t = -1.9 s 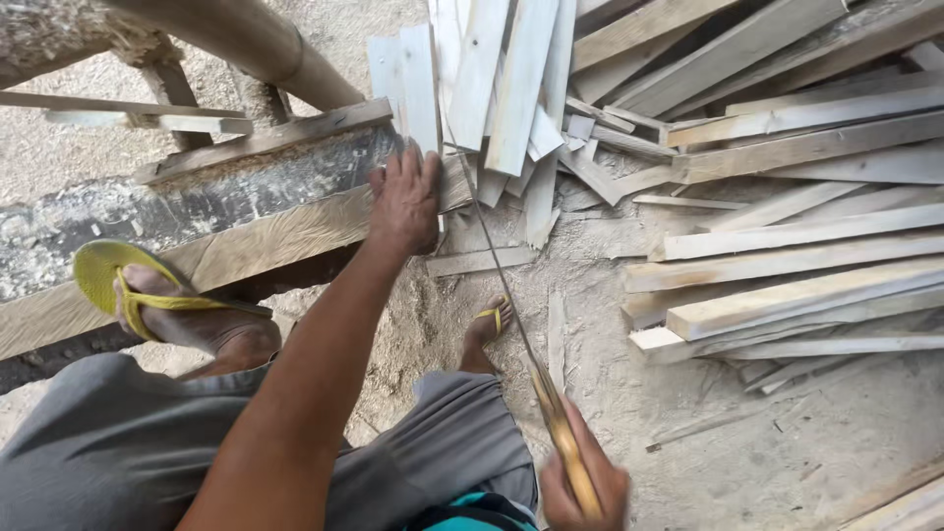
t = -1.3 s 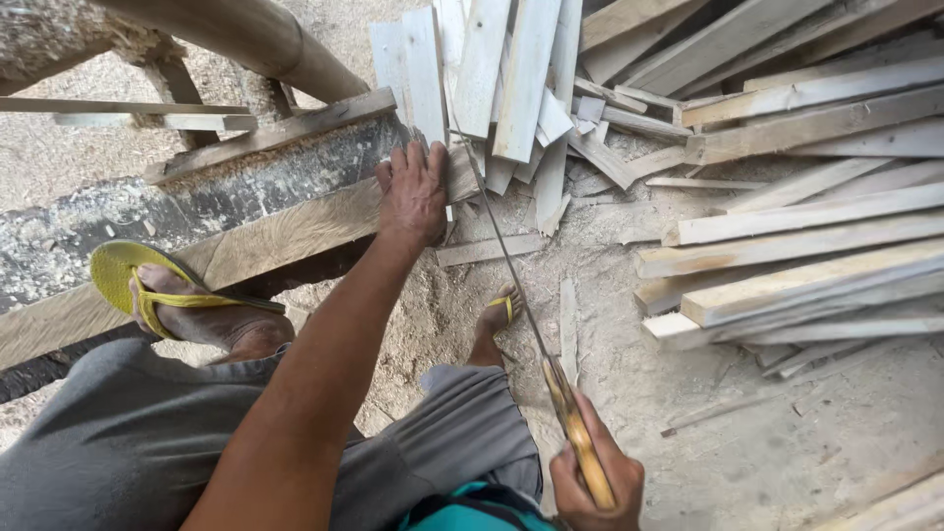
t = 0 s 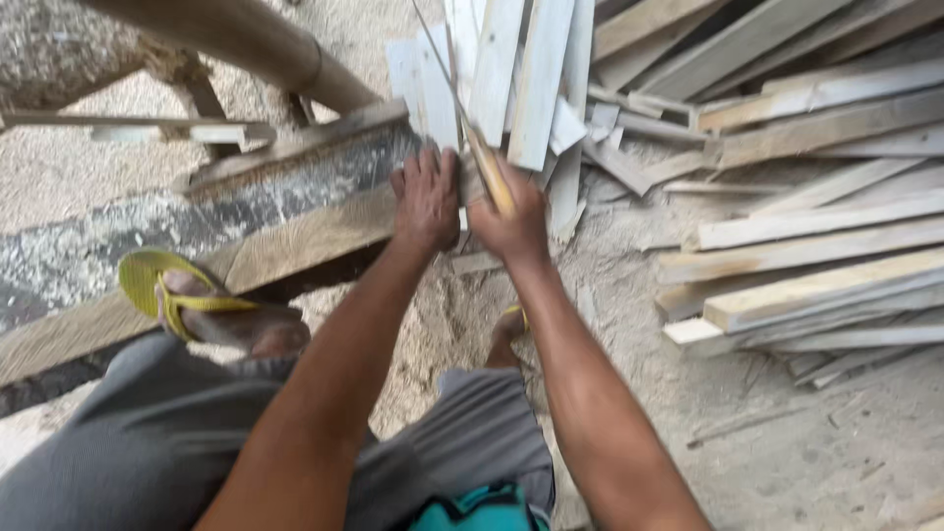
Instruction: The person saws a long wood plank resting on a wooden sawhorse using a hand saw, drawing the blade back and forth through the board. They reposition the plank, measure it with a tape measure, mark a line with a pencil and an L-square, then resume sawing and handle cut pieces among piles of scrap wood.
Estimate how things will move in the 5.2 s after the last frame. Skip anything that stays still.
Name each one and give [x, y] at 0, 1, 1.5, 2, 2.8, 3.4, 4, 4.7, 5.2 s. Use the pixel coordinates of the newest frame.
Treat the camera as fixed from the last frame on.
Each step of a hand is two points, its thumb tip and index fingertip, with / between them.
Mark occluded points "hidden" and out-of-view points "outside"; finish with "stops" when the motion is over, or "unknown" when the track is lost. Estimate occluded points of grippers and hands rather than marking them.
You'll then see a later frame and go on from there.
hand saw with wooden handle: [463, 115] [494, 179] [509, 224] [524, 276] [481, 151] [491, 185] [525, 304] [529, 312] [538, 333]
left hand: [433, 206]/[446, 153] [441, 197]/[452, 155] [437, 197]/[452, 159] [436, 204]/[452, 157] [454, 202]/[455, 144] [443, 228]/[442, 170] [436, 208]/[447, 150] [432, 191]/[447, 145] [427, 193]/[440, 165]
right hand: [486, 200]/[482, 169] [521, 273]/[530, 224] [533, 317]/[549, 276] [556, 384]/[574, 330] [492, 221]/[499, 179] [508, 291]/[523, 239] [541, 387]/[557, 330] [557, 402]/[570, 349] [570, 450]/[583, 390]

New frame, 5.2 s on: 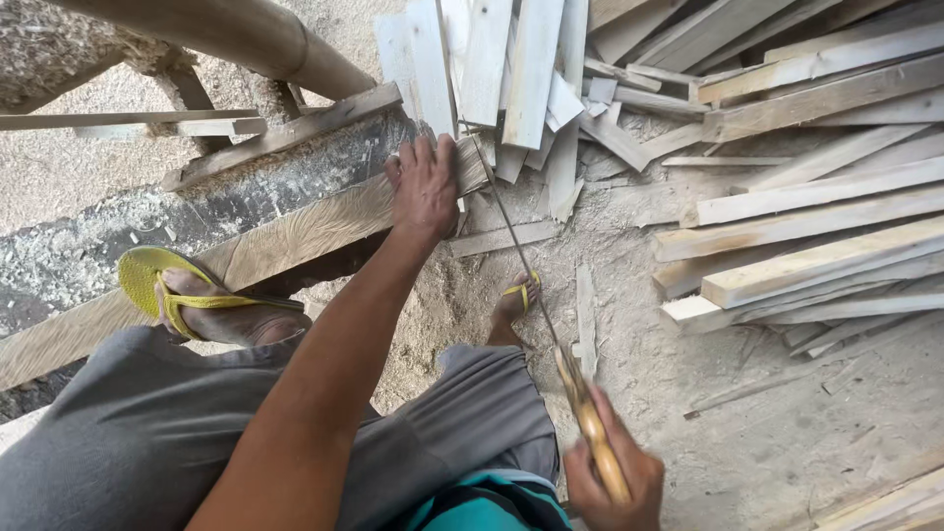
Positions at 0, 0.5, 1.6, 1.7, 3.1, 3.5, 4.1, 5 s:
hand saw with wooden handle: [546, 317] [544, 323] [536, 329] [530, 292] [484, 181] [469, 148] [464, 144] [526, 294]
left hand: [432, 175]/[445, 146] [428, 176]/[442, 122] [426, 193]/[435, 142] [418, 192]/[436, 146] [439, 202]/[431, 140] [432, 183]/[435, 149] [421, 194]/[431, 143] [418, 183]/[433, 138]
right hand: [579, 433]/[591, 373] [577, 427]/[586, 371] [562, 409]/[573, 354] [550, 365]/[560, 315] [504, 284]/[519, 238] [492, 242]/[499, 197] [487, 225]/[495, 185] [558, 390]/[566, 336]

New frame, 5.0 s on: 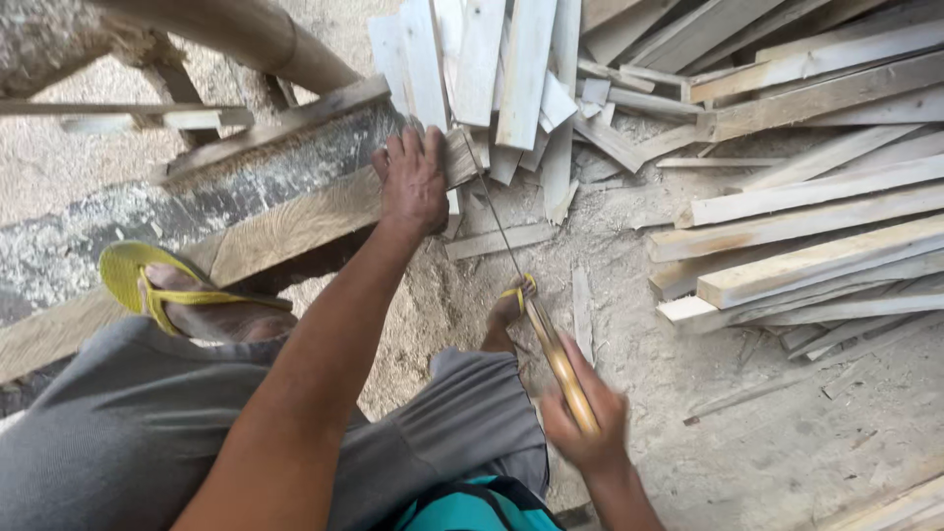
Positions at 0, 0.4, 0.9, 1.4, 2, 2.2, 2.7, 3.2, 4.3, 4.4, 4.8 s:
hand saw with wooden handle: [524, 283] [524, 286] [494, 202] [487, 171] [504, 207] [533, 284] [545, 299] [546, 287] [508, 202] [522, 219] [542, 178]
left hand: [417, 174]/[432, 130] [421, 198]/[428, 130] [423, 179]/[435, 120] [429, 191]/[437, 129] [430, 194]/[440, 130] [424, 161]/[443, 123] [431, 158]/[448, 120] [438, 158]/[453, 120] [433, 163]/[455, 104] [452, 167]/[460, 108] [454, 131]/[427, 159]
right hand: [557, 381]/[564, 326] [547, 377]/[561, 323] [520, 307]/[539, 260] [510, 271]/[524, 225] [532, 311]/[546, 264] [561, 367]/[568, 312] [578, 391]/[588, 337] [572, 378]/[582, 325] [515, 247]/[529, 207] [531, 267]/[541, 228] [565, 272]/[580, 223]

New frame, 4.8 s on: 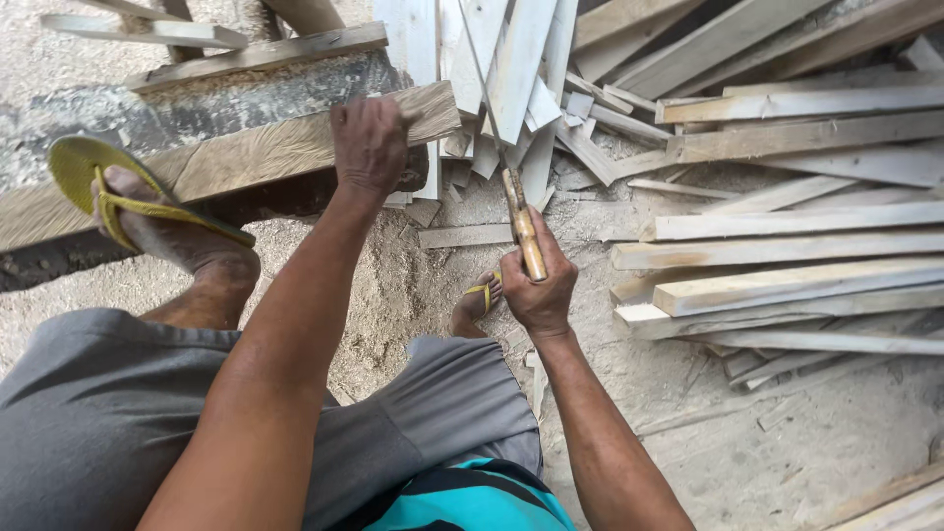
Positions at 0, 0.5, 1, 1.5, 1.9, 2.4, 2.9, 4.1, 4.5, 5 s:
hand saw with wooden handle: [501, 155] [446, 264] [129, 236] outside outside outside outside stops
long wooden plank: [229, 162] [229, 162] [229, 162] [229, 162] [229, 162] outside outside outside outside outside
left hand: [423, 109]/[394, 133] [337, 140]/[288, 161] [232, 213]/[251, 215] [9, 199]/[12, 184] outside outside outside outside outside outside
right hand: [515, 249]/[533, 204] [491, 299]/[486, 249] [329, 336]/[260, 293] [100, 301]/[61, 241] [73, 190]/[52, 145] [78, 241]/[58, 183] [23, 304]/outside [127, 378]/[99, 328] [32, 390]/[7, 344] [40, 383]/[25, 332]

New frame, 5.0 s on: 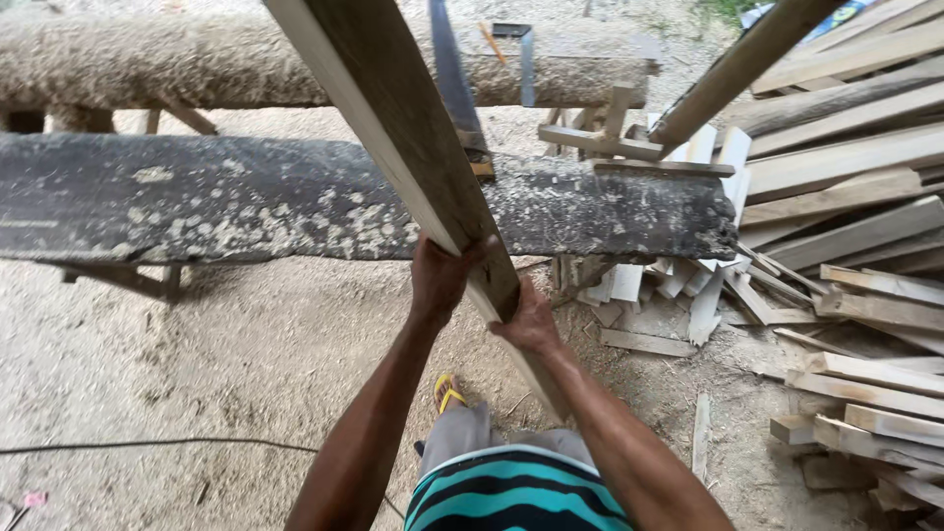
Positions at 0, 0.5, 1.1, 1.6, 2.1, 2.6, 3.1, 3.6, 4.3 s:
long wooden plank: [450, 214] [578, 221] [654, 215] [681, 235] [665, 256] [717, 268] [840, 309] [859, 351] [792, 294]
left hand: [491, 245]/[467, 225] [609, 244]/[577, 217] [687, 261]/[646, 231] [716, 283]/[666, 244] [712, 289]/[667, 248] [750, 305]/[698, 266] [807, 350]/[747, 304] [733, 384]/[723, 356] [667, 336]/[694, 290]
right hand: [487, 324]/[504, 285] [568, 321]/[594, 290] [615, 323]/[643, 286] [627, 343]/[659, 306] [623, 351]/[656, 310] [682, 341]/[700, 297] [875, 273]/[882, 247] outside [918, 232]/[909, 232]

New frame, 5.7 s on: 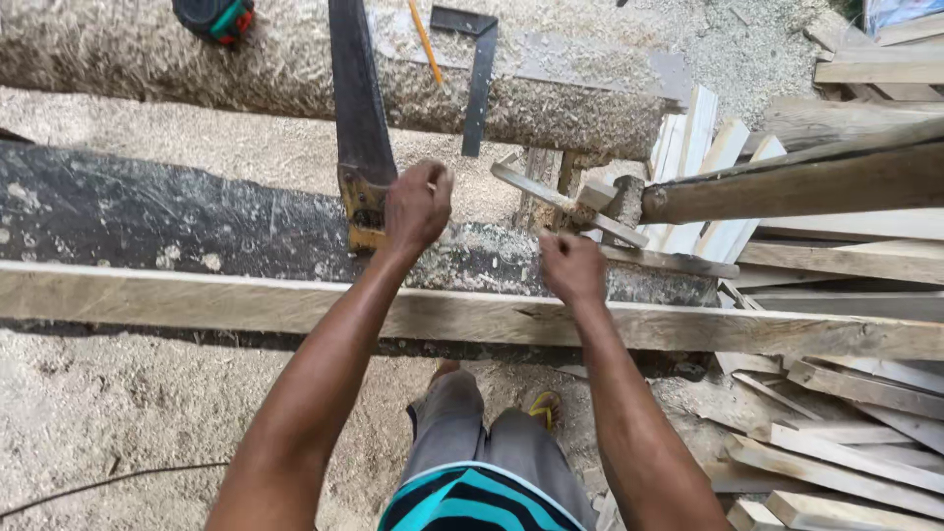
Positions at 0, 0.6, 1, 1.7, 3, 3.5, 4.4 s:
teal and black tape measure: [214, 15] [214, 15] [214, 15] [379, 241] [159, 292] [222, 288] [701, 355]
orange pencil: [425, 40] [449, 61] [469, 96] [407, 194] [288, 240] [323, 239] [777, 340]
left hand: [451, 172]/[447, 176] [462, 97]/[457, 116] [317, 23]/outside [401, 241]/[394, 239] [120, 282]/[172, 270] [174, 276]/[222, 270] [666, 325]/[709, 316]
right hand: [545, 234]/[547, 259] [464, 106]/[472, 106] [481, 138]/[479, 141] [407, 233]/[415, 238] [325, 255]/[334, 256] [357, 255]/[361, 266] [711, 329]/[712, 322]

